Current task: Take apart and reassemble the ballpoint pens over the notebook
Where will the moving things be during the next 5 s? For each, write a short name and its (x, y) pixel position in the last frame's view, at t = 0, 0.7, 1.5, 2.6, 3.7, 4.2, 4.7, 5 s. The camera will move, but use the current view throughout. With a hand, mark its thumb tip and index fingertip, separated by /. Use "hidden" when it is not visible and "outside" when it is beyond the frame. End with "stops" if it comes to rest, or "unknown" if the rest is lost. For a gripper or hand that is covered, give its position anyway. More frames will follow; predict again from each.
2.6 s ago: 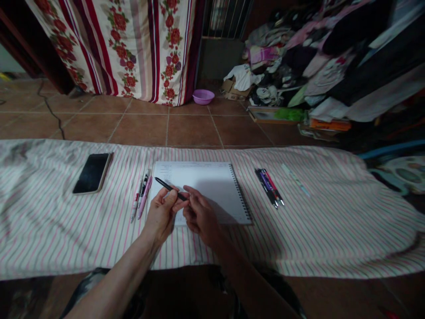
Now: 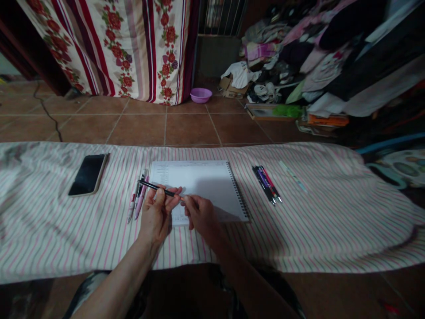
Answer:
black and rose-gold ballpoint pen: (167, 192) (169, 191) (171, 193) (172, 191) (169, 193) (183, 196) (186, 193) (188, 192)
left hand: (165, 187)/(164, 189) (165, 183)/(164, 186) (170, 187)/(170, 187) (174, 188)/(178, 185) (171, 186)/(170, 192) (187, 195)/(188, 204) (188, 204)/(188, 196) (190, 201)/(188, 198)
right hand: (185, 195)/(182, 209) (182, 199)/(177, 209) (184, 196)/(184, 210) (184, 194)/(183, 208) (172, 201)/(175, 218) (190, 189)/(184, 182) (187, 192)/(188, 189) (187, 191)/(187, 188)

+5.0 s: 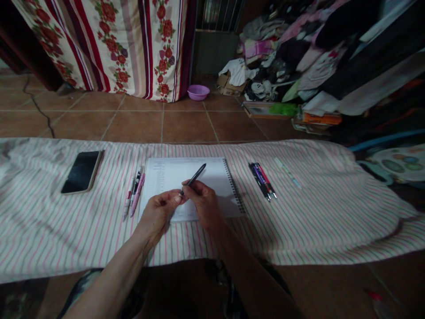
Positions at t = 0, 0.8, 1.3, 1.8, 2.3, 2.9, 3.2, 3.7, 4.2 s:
left hand: (186, 197)/(184, 194) (185, 198)/(189, 189) (182, 191)/(183, 188) (186, 195)/(186, 189) (182, 192)/(182, 188) stops
right hand: (184, 187)/(183, 184) (186, 184)/(191, 188) (192, 183)/(189, 176) (188, 183)/(193, 184) (189, 183)/(190, 180) (189, 183)/(187, 174) (185, 183)/(191, 182) (188, 183)/(188, 178) (190, 180)/(186, 174)

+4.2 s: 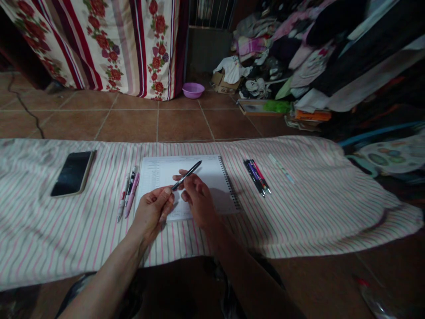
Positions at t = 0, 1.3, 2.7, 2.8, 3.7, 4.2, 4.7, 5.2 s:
right hand: (185, 178)/(181, 173) (179, 182)/(184, 185) (184, 180)/(182, 177) (182, 181)/(184, 181) (179, 183)/(183, 185) (179, 183)/(180, 181) (182, 182)/(178, 174) (180, 181)/(182, 182)

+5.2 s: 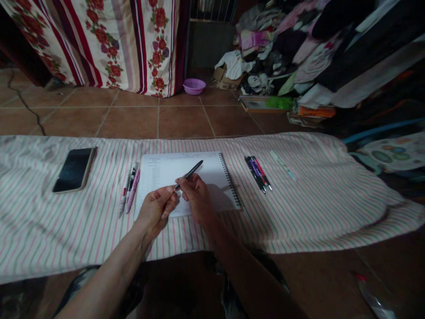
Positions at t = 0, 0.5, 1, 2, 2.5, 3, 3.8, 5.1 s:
black and rose-gold ballpoint pen: (180, 184) (180, 185) (181, 183) (184, 184) (183, 185) (176, 193) (155, 182) (153, 182)
left hand: (177, 187)/(175, 194) (177, 188)/(177, 185) (169, 189)/(176, 186) (174, 195)/(178, 192) (175, 196)/(180, 198) (178, 191)/(183, 198) (153, 179)/(156, 177) (162, 185)/(158, 180)
right hand: (180, 177)/(182, 178) (178, 179)/(182, 181) (183, 175)/(184, 177) (191, 172)/(191, 169) (188, 173)/(188, 170) (175, 178)/(174, 171) (165, 198)/(168, 191) (178, 187)/(177, 183)

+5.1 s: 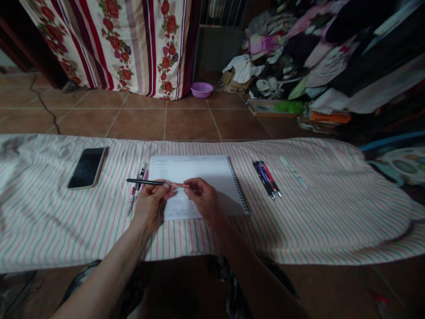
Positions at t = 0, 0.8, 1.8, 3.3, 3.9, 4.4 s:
black and rose-gold ballpoint pen: (161, 183) (160, 184) (170, 183) (182, 194) (177, 207) (173, 207)
left hand: (170, 186)/(166, 182) (169, 186)/(165, 183) (165, 187)/(169, 182) (180, 199)/(188, 187) (183, 204)/(181, 199) (179, 199)/(179, 199)
right hand: (185, 189)/(184, 185) (186, 187)/(185, 183) (174, 195)/(174, 189) (197, 181)/(199, 174) (186, 185)/(186, 176) (182, 182)/(180, 180)

